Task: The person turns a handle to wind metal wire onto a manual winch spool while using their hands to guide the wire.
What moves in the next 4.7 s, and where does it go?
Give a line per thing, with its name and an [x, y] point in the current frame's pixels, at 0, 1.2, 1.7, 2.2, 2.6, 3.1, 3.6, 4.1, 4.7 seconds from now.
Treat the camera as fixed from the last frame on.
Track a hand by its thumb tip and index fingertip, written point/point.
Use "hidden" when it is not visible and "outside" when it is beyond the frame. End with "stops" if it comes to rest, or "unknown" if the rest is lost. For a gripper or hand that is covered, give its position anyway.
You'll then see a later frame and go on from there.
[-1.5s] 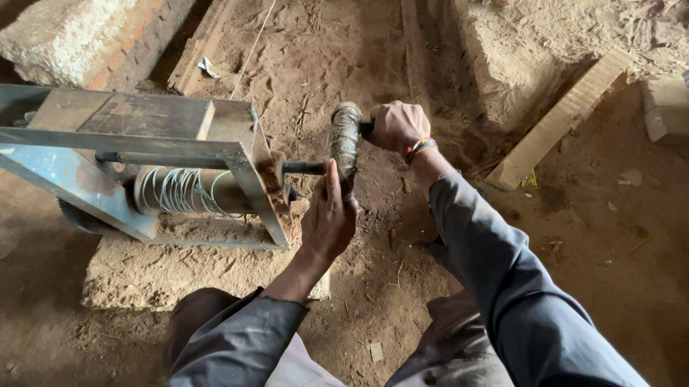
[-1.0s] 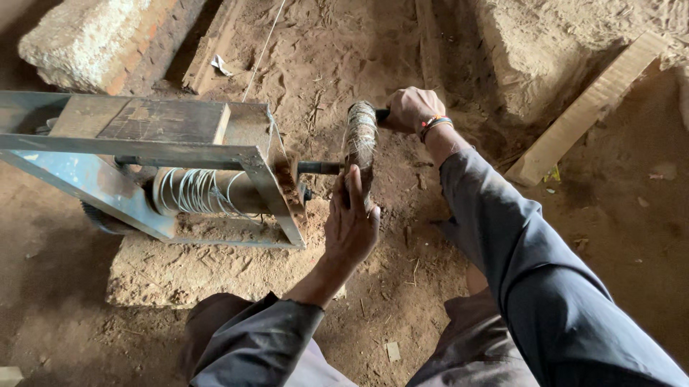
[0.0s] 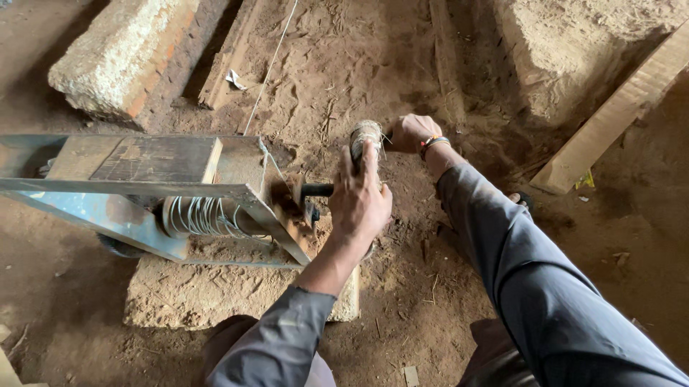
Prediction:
cloth-wrapped winch crank wheel with handle: [365, 183] [363, 191] [363, 192] [361, 192] [357, 192] [356, 194] [359, 191] [360, 199] [369, 196]
left hand: [381, 187]/[362, 139] [373, 127]/[368, 131] [371, 139]/[370, 127] [362, 167]/[359, 131] [368, 179]/[351, 146] [363, 188]/[353, 139] [367, 165]/[356, 120] [368, 142]/[357, 144] [376, 135]/[367, 136]
right hand: [382, 145]/[393, 140] [380, 192]/[392, 192] [381, 202]/[388, 199] [375, 227]/[382, 219] [371, 238]/[385, 234] [378, 253]/[387, 250] [379, 258]/[388, 257] [368, 270]/[374, 246] [382, 224]/[386, 219]

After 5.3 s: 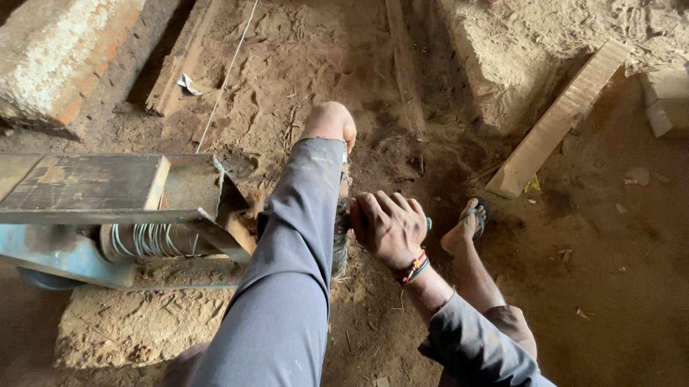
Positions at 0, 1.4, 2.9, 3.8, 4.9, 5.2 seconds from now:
cloth-wrapped winch crank wheel with handle: [339, 204] [318, 200] [324, 191] [326, 196] [329, 202] [324, 206]
left hand: [338, 135]/[331, 140] [329, 243]/[315, 213] [343, 235]/[321, 200] [345, 205]/[321, 162] [338, 209]/[317, 173] [339, 219]/[317, 185]
right hand: [353, 204]/[362, 201] [340, 135]/[351, 140] [341, 137]/[356, 143] [350, 162]/[357, 161] [342, 234]/[349, 233] [342, 245]/[348, 244]

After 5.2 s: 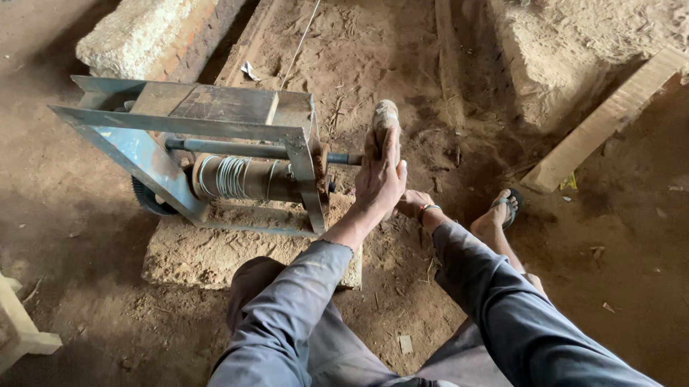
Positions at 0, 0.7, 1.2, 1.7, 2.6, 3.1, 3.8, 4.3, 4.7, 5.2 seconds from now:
cloth-wrapped winch crank wheel with handle: [384, 159] [386, 167] [378, 168] [391, 159] [400, 161] [399, 159] [398, 156] [399, 148] [396, 150] [394, 156]
left hand: [402, 162]/[391, 126] [401, 157]/[388, 119] [391, 130]/[381, 107] [404, 116]/[397, 110] [420, 115]/[418, 100] unknown
right hand: [391, 203]/[396, 205] [398, 218]/[399, 221] [386, 217]/[392, 214] [402, 209]/[411, 200] [427, 173]/[427, 165] unknown

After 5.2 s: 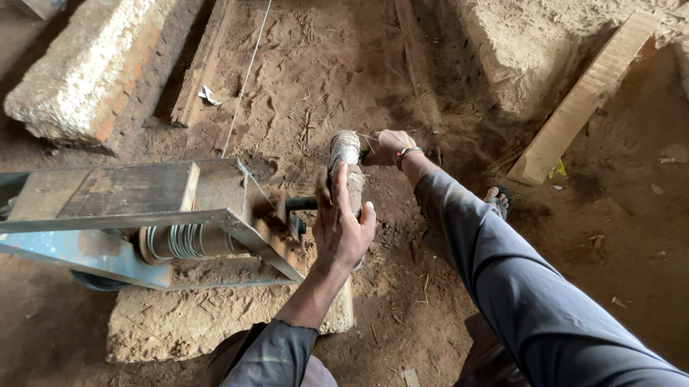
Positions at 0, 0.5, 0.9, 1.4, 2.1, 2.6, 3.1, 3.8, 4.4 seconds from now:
cloth-wrapped winch crank wheel with handle: [346, 191] [348, 191] [349, 195] [353, 195] [353, 200] [346, 202] [340, 205] [347, 215] [357, 197]
left hand: [366, 204]/[338, 162] [364, 210]/[338, 167] [362, 211]/[337, 169] [365, 209]/[335, 171] [369, 213]/[335, 180] [366, 203]/[331, 173] [345, 183]/[325, 140] [345, 153]/[333, 134] [362, 143]/[351, 139]
right hand: [363, 164]/[375, 151] [365, 179]/[378, 170] [364, 196]/[376, 187] [369, 220]/[380, 212] [369, 250]/[381, 241] [372, 265]/[381, 256] [368, 267]/[375, 258] [359, 263]/[365, 245] [368, 202]/[380, 209]

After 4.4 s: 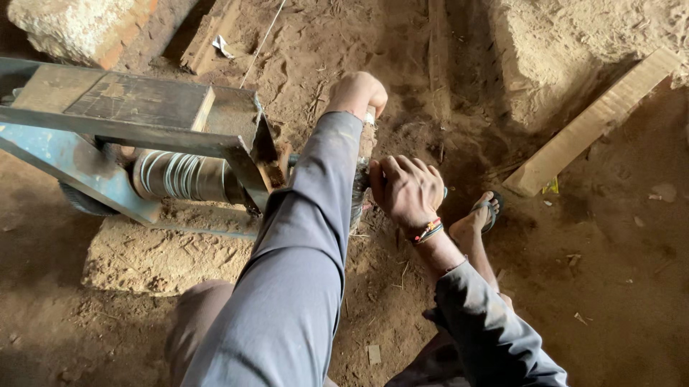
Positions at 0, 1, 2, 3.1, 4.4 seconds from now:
left hand: [374, 112]/[363, 108] [342, 203]/[328, 169] [376, 195]/[353, 157] [375, 159]/[341, 117] [375, 170]/[346, 127]
right hand: [374, 161]/[383, 171] [383, 97]/[395, 113] [386, 123]/[397, 125] [368, 179]/[381, 186] [362, 221]/[374, 231]

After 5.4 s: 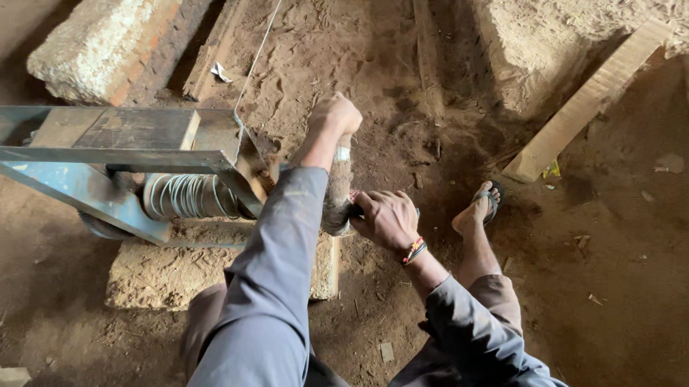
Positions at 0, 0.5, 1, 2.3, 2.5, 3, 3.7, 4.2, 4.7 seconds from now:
cloth-wrapped winch crank wheel with handle: [339, 175] [334, 174] [336, 161] [340, 159] [344, 158] [347, 164] [344, 181] [346, 177] [345, 169]
left hand: [343, 122]/[333, 111] [355, 103]/[340, 87] [343, 193]/[310, 152] [352, 194]/[332, 153] [354, 177]/[332, 141] [355, 159]/[339, 115] [352, 126]/[346, 110] [356, 106]/[350, 109] [351, 157]/[335, 123]
right hand: [353, 216]/[361, 206] [346, 180]/[368, 184] [350, 153]/[367, 151] [351, 128]/[378, 118] [354, 127]/[375, 120] [359, 130]/[369, 124] [362, 147]/[380, 145] [361, 165]/[371, 164] [359, 180]/[367, 178]

